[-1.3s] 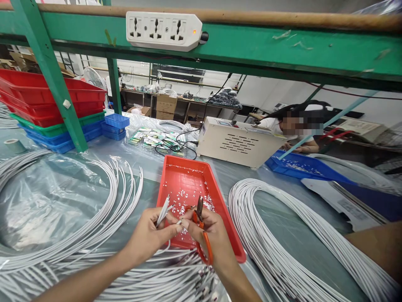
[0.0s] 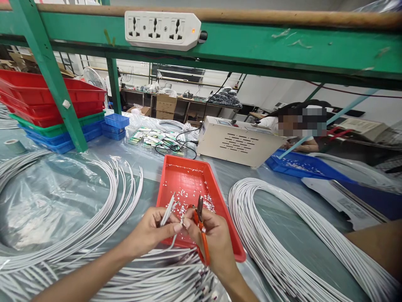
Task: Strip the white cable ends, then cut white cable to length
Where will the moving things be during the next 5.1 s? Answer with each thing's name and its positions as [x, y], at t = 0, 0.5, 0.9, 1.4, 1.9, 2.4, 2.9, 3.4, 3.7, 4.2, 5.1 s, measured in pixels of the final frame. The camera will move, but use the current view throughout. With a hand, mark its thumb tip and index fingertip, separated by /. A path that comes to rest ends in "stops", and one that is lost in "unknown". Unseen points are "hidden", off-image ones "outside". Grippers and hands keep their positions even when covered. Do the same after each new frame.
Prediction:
orange-handled scissors: [201, 226] [200, 229] [194, 227] [196, 230] [196, 230] [196, 234] [194, 237] [195, 233] [192, 235] [193, 233] [199, 223]
bunch of white cables: [166, 216] [153, 210] [153, 210] [158, 212] [158, 210] [158, 211] [163, 229] [157, 211] [155, 212] [157, 211] [153, 211]
left hand: [183, 225]/[182, 231] [176, 216]/[169, 220] [175, 215]/[173, 219] [178, 219]/[178, 229] [179, 222]/[176, 231] [179, 230]/[169, 231] [171, 222]/[172, 230] [179, 222]/[173, 231] [177, 223]/[167, 228] [178, 222]/[169, 229] [173, 216]/[163, 224]
right hand: [183, 220]/[185, 225] [184, 214]/[188, 215] [181, 219]/[193, 230] [182, 222]/[197, 234] [184, 223]/[202, 236] [184, 228]/[202, 239] [184, 227]/[200, 244] [184, 225]/[199, 240] [181, 226]/[196, 243] [184, 225]/[196, 238] [180, 216]/[181, 219]

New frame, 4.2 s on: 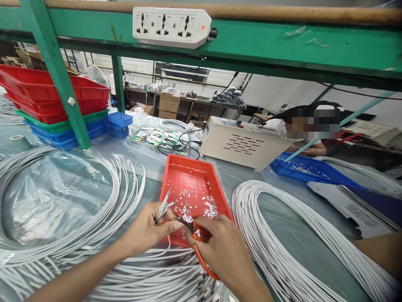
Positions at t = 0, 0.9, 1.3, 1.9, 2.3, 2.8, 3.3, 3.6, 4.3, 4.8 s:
orange-handled scissors: [197, 235] [204, 224] [201, 232] [199, 228] [201, 225] [207, 220] [211, 211] [223, 215] [203, 222] [200, 224]
bunch of white cables: [161, 211] [157, 211] [163, 217] [166, 219] [165, 216] [167, 214] [179, 218] [170, 209] [162, 205] [157, 208]
left hand: [182, 224]/[173, 230] [177, 217]/[167, 224] [176, 219]/[166, 234] [179, 221]/[170, 235] [182, 223]/[178, 227] [186, 224]/[182, 226] [189, 225]/[188, 222] [178, 207]/[177, 215] [177, 207]/[167, 210] [175, 206]/[173, 209]
right hand: [187, 226]/[200, 239] [184, 217]/[185, 220] [175, 226]/[176, 222] [178, 223]/[182, 226] [180, 220]/[183, 222] [189, 210]/[190, 213] [201, 198]/[201, 206] [204, 203]/[201, 201] [193, 214]/[200, 224] [186, 215]/[206, 230]

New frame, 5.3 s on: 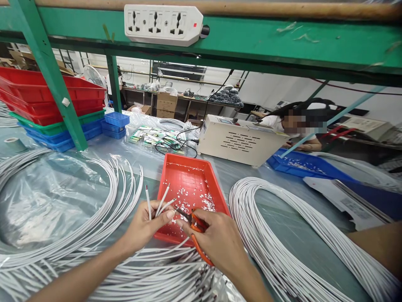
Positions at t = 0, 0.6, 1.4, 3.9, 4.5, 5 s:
bunch of white cables: [156, 212] [156, 214] [154, 214] [150, 205] [159, 212] [158, 213]
left hand: [174, 212]/[174, 217] [178, 215]/[175, 226] [174, 211]/[167, 225] [170, 206]/[165, 208] [180, 216]/[179, 221] [178, 216]/[176, 221]
right hand: [180, 218]/[205, 233] [180, 221]/[205, 236] [179, 220]/[204, 238] [173, 221]/[186, 232] [177, 215]/[174, 211] [177, 216]/[174, 213]

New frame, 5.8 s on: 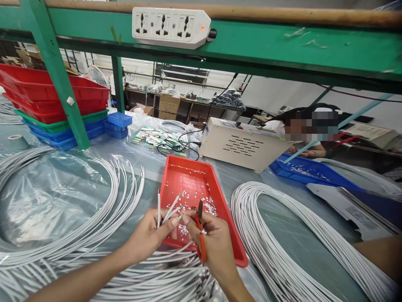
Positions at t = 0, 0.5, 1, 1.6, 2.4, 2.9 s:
orange-handled scissors: [201, 230] [202, 226] [200, 223] [201, 223] [210, 220] [206, 226]
left hand: [181, 217]/[176, 238] [181, 219]/[182, 232] [186, 226]/[179, 228] [183, 222]/[184, 234] [183, 222]/[178, 221] [177, 210]/[176, 223]
right hand: [182, 217]/[180, 217] [181, 217]/[181, 223] [182, 216]/[185, 220] [183, 217]/[184, 220] [195, 208]/[193, 206] [203, 227]/[216, 240]

